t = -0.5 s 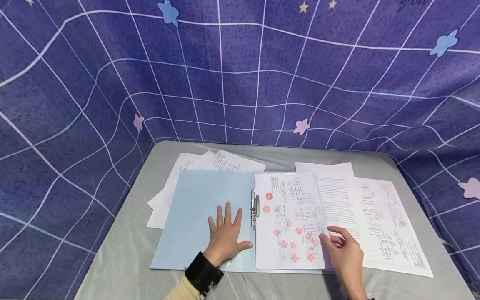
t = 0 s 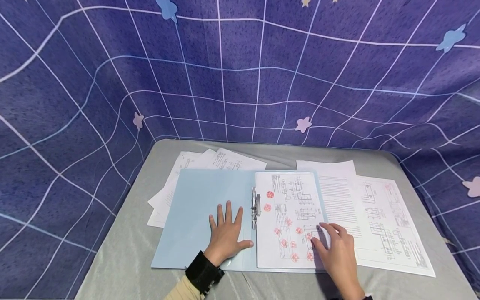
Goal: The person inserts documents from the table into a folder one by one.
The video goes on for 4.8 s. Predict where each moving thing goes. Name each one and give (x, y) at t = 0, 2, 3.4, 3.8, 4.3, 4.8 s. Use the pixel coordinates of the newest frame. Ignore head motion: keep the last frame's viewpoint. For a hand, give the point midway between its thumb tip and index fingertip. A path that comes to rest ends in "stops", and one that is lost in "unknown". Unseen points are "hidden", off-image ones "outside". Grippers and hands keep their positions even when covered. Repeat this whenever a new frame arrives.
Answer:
right hand: (312, 232) (294, 238) (347, 211) (351, 209) (349, 204) (348, 204)

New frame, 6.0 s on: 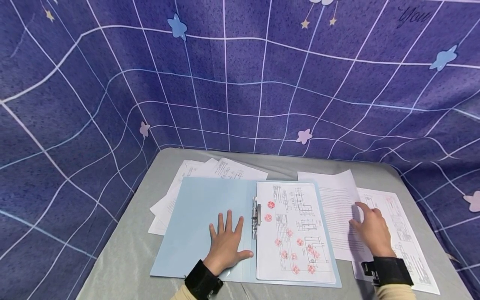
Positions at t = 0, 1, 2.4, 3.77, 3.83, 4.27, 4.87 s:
printed text sheet: (337, 213) (338, 214) (369, 207) (299, 220) (298, 221) (294, 224) (292, 225)
right hand: (350, 214) (360, 216) (411, 209) (328, 214) (327, 215) (321, 219) (319, 220)

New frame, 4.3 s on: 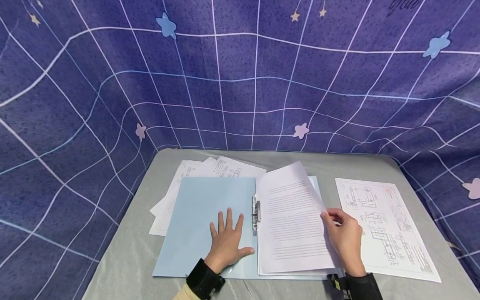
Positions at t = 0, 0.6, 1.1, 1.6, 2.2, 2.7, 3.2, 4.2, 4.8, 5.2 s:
right hand: (320, 213) (318, 215) (316, 217) (316, 218) (315, 222) (299, 226) (290, 237) unknown

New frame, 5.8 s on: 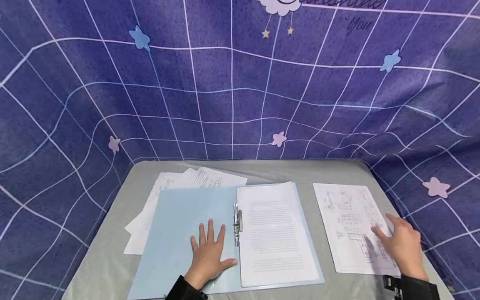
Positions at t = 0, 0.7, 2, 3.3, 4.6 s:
technical drawing sheet with faint red marks: (355, 227) (355, 227) (353, 227) (356, 227) (299, 219)
right hand: (375, 222) (375, 225) (370, 231) (389, 230) (331, 212)

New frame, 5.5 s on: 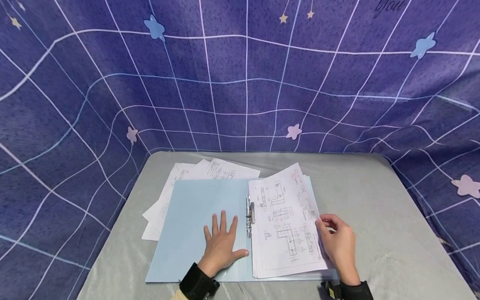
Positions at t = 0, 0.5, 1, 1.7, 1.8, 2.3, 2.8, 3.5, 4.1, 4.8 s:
technical drawing sheet: (168, 190) (168, 190) (168, 190) (168, 190) (168, 190) (168, 190) (168, 190) (168, 190) (168, 190) (176, 181)
right hand: (315, 220) (314, 222) (313, 225) (288, 227) (285, 230) (284, 235) (284, 235) unknown

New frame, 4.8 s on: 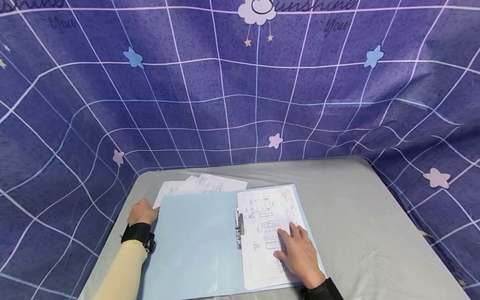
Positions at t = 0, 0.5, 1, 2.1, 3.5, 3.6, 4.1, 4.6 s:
technical drawing sheet: (161, 196) (160, 195) (161, 194) (139, 186) (231, 201) (235, 203) (239, 210) (284, 207)
left hand: (148, 209) (148, 210) (148, 209) (107, 166) (197, 183) (201, 186) (208, 194) (221, 219)
right hand: (273, 242) (273, 242) (273, 242) (273, 242) (265, 217) (263, 219) (268, 224) (311, 215)

